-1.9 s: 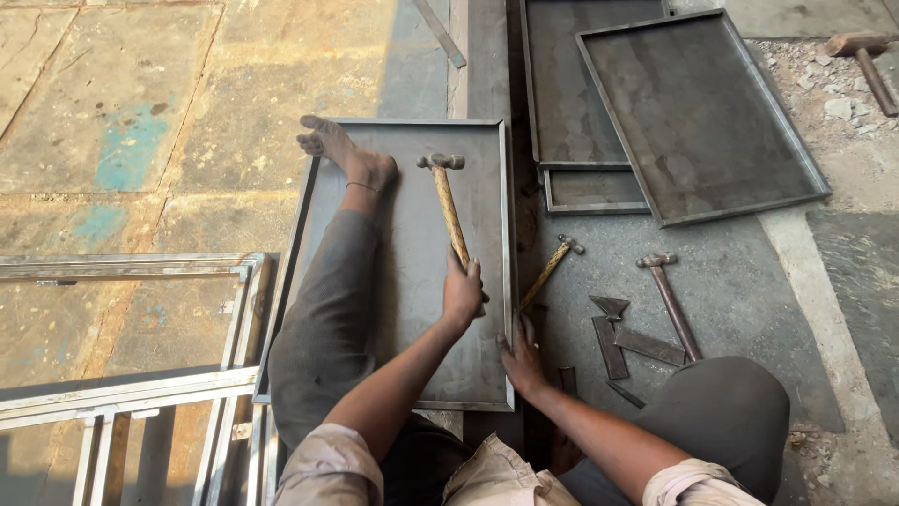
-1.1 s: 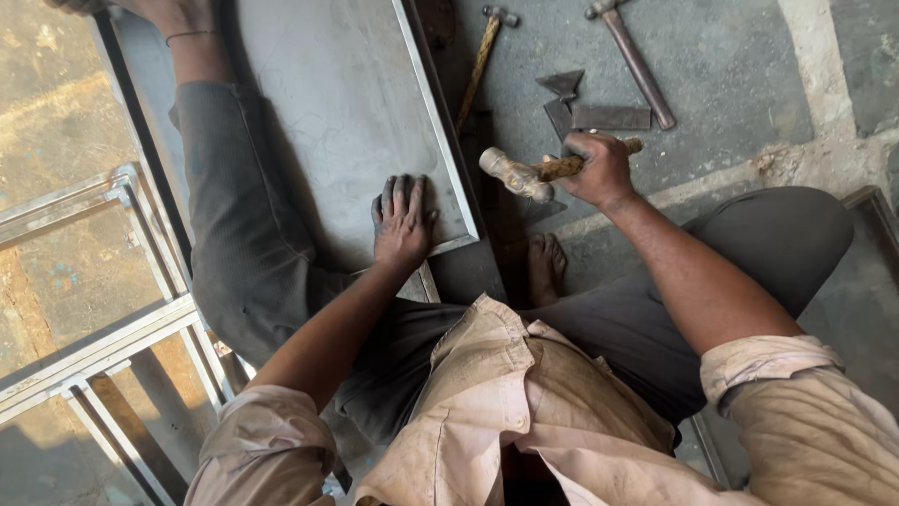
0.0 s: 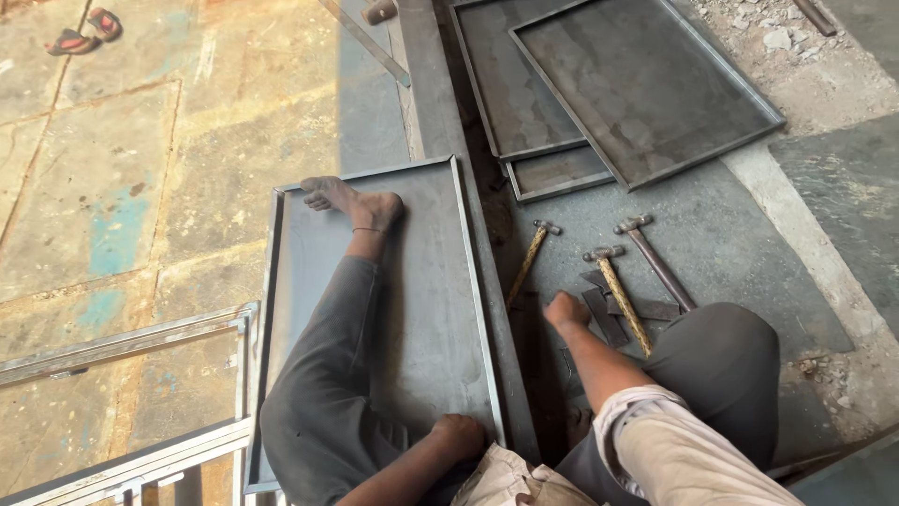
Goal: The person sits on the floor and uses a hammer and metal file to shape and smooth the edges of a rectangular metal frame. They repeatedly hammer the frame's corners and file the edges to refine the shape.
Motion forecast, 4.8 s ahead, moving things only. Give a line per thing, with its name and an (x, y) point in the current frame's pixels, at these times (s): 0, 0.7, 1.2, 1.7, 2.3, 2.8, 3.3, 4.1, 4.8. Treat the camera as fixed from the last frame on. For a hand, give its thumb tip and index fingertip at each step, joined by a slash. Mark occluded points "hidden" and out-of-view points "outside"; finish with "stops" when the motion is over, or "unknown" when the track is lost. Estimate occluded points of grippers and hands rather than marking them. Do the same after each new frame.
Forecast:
rectangular sheet-metal tray frame: (382, 323) (296, 205) stops
flat metal file: hidden (476, 230) (464, 114) (461, 116) (466, 130) (462, 135) (468, 129) (471, 148) (462, 166)
left hand: (477, 437)/(471, 435) (381, 316)/(370, 291) (387, 295)/(377, 272) (383, 293)/(373, 270) (384, 292)/(374, 267) (383, 298)/(373, 273) (383, 298)/(374, 272) (385, 307)/(376, 279) (386, 311)/(376, 285)
right hand: (538, 297)/(551, 293) (476, 221)/(483, 219) (433, 130)/(448, 131) (433, 128)/(449, 129) (423, 135)/(456, 138) (423, 139)/(453, 146) (428, 139)/(459, 143) (426, 151)/(458, 149) (427, 166)/(459, 167)

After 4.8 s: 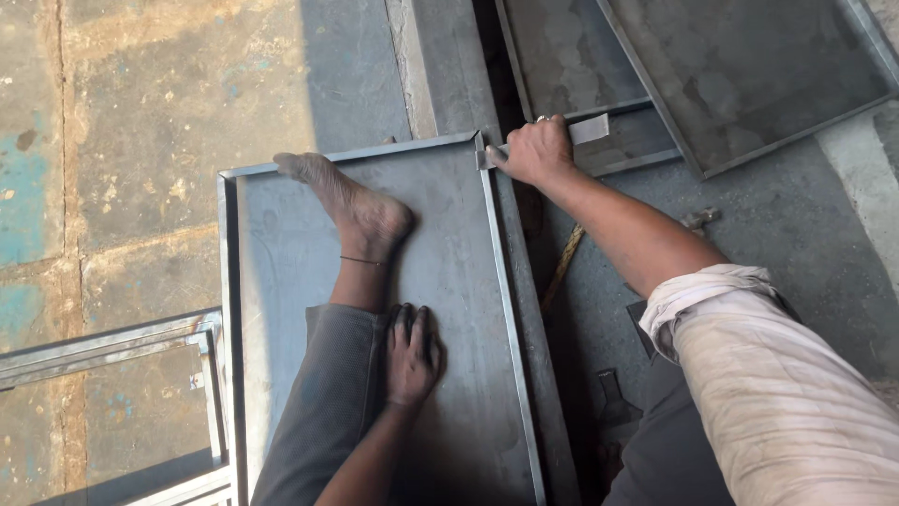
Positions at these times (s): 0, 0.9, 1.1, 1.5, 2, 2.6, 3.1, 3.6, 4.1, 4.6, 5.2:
flat metal file: (544, 142) (567, 128) (569, 130) (552, 161) (546, 164) (583, 169) (576, 197) (582, 205) (571, 224) (578, 237) (567, 224)
left hand: (434, 324)/(424, 292) (436, 320)/(427, 289) (435, 323)/(426, 290) (432, 319)/(424, 287) (428, 314)/(420, 281) (440, 316)/(431, 284) (439, 315)/(431, 284) (444, 313)/(436, 282) (446, 298)/(439, 266) (444, 300)/(437, 268) (440, 300)/(430, 268)
right hand: (498, 139)/(539, 142) (504, 145)/(543, 147) (503, 152)/(541, 153) (505, 165)/(546, 169) (505, 171)/(542, 172) (515, 185)/(553, 188) (515, 199)/(551, 199) (519, 213)/(554, 215) (526, 212)/(562, 210) (525, 226)/(562, 223) (521, 242)/(558, 241)

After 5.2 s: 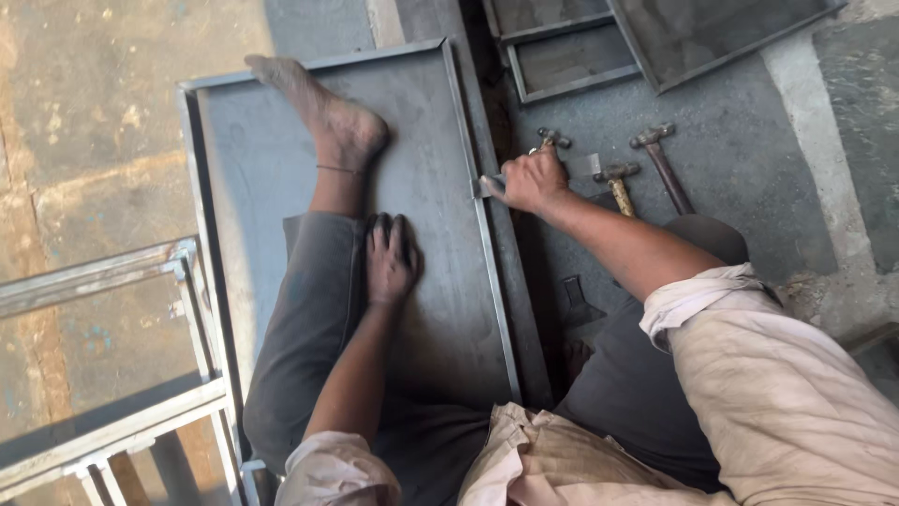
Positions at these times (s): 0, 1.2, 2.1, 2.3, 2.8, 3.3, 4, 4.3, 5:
flat metal file: (538, 176) (531, 202) (541, 214) (537, 213) (540, 233) (545, 249) (551, 275) stops
left hand: (419, 259)/(407, 228) (438, 243)/(433, 227) (485, 229)/(469, 231) (486, 239)/(472, 238) (488, 249)/(470, 246) (493, 272)/(476, 269) (499, 281)/(484, 279) (502, 288)/(484, 281) (503, 299)/(487, 296)
right hand: (494, 197)/(530, 193) (487, 217)/(520, 210) (513, 242)/(529, 217) (516, 242)/(527, 226) (524, 250)/(530, 244) (527, 272)/(531, 270) (531, 273)/(532, 268) (535, 283)/(537, 276) (540, 297)/(543, 292)

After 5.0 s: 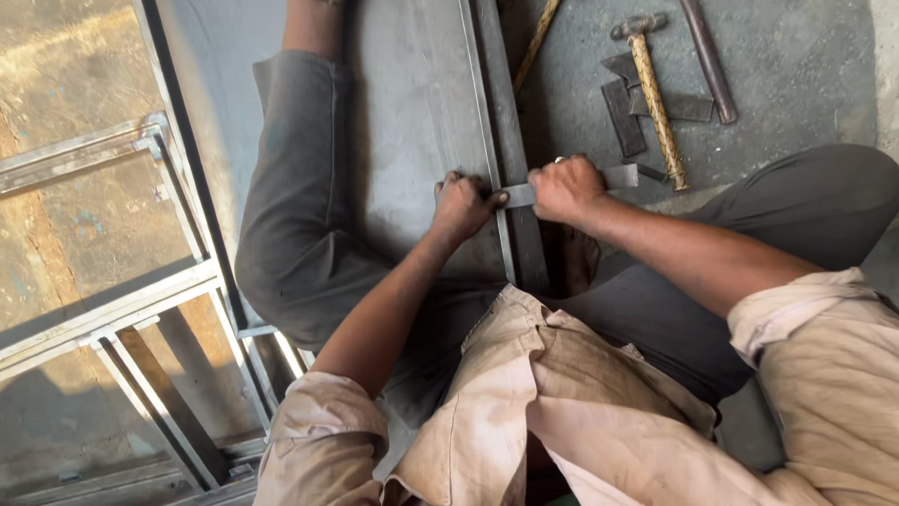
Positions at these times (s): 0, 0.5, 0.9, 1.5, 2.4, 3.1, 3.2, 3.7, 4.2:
large yellow-handled ball-peen hammer: (656, 105) (656, 105) (656, 105) (656, 105) (656, 105) (656, 105) (656, 105) (633, 96) (635, 103)
rectangular sheet-metal tray frame: (351, 112) (351, 112) (351, 112) (351, 112) (351, 112) (351, 112) (351, 112) (331, 84) (333, 126)
flat metal file: (566, 187) (571, 242) (570, 256) (577, 297) (567, 261) (561, 245) (536, 238) (532, 155) (532, 155)
left hand: (506, 214)/(487, 210) (510, 237)/(491, 233) (512, 257)/(492, 253) (514, 276)/(485, 262) (515, 278)/(485, 276) (494, 226)/(476, 235) (474, 202)/(470, 219) (513, 233)/(489, 233) (497, 229)/(472, 237)
right hand: (546, 213)/(549, 207) (552, 232)/(551, 225) (549, 251)/(550, 246) (552, 266)/(553, 262) (539, 294)/(547, 264) (516, 256)/(545, 238) (509, 239)/(539, 228) (620, 136)/(657, 118) (620, 152)/(634, 153)

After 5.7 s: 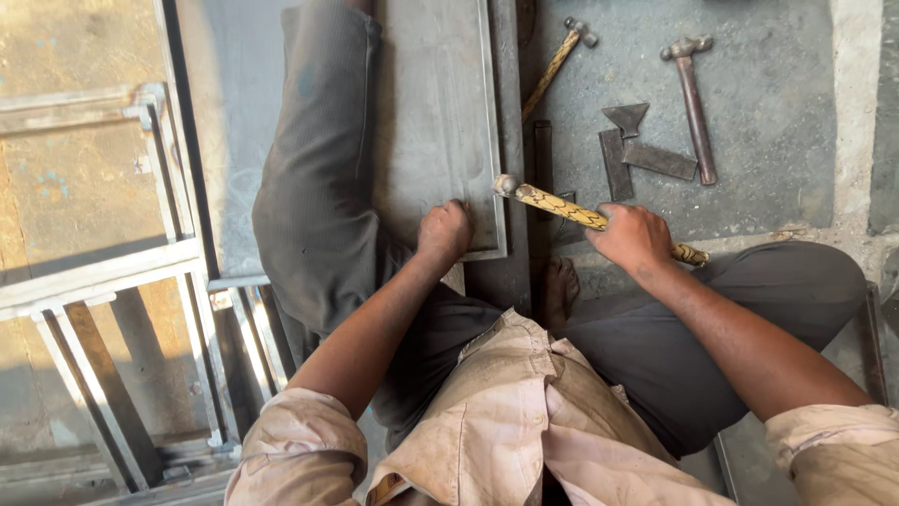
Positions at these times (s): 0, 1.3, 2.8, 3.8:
large yellow-handled ball-peen hammer: (583, 216) outside (694, 149) (694, 149)
rectangular sheet-metal tray frame: (351, 91) (351, 91) (381, 208) (376, 157)
left hand: (467, 214)/(456, 223) (436, 109)/(435, 154) (505, 319)/(487, 293) (542, 188)/(541, 165)
right hand: (586, 238)/(598, 218) outside (600, 214)/(627, 181) (613, 169)/(630, 127)

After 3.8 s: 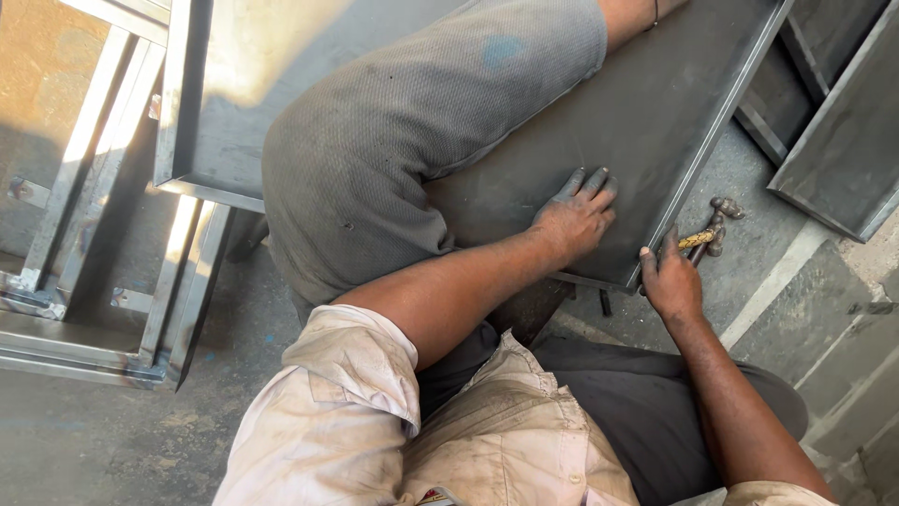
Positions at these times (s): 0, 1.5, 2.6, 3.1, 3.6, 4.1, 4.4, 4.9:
large yellow-handled ball-peen hammer: (694, 240) (726, 255) (731, 177) (753, 189) (701, 201) (725, 201) (719, 213) (727, 221)
rectangular sheet-metal tray frame: (471, 91) (586, 112) stops
left hand: (598, 235)/(605, 213) (576, 305)/(590, 283) (571, 314)/(582, 291) (572, 312)/(582, 287) (569, 302)/(584, 281) (570, 307)/(587, 287) (569, 304)/(589, 287) (566, 298)/(583, 279)
right hand: (644, 252)/(676, 226) (726, 254)/(716, 257) (753, 189)/(734, 201) (754, 195)/(735, 206) (731, 202)/(717, 212) (735, 218)/(715, 228) (728, 227)/(711, 236) (720, 228)/(700, 238)

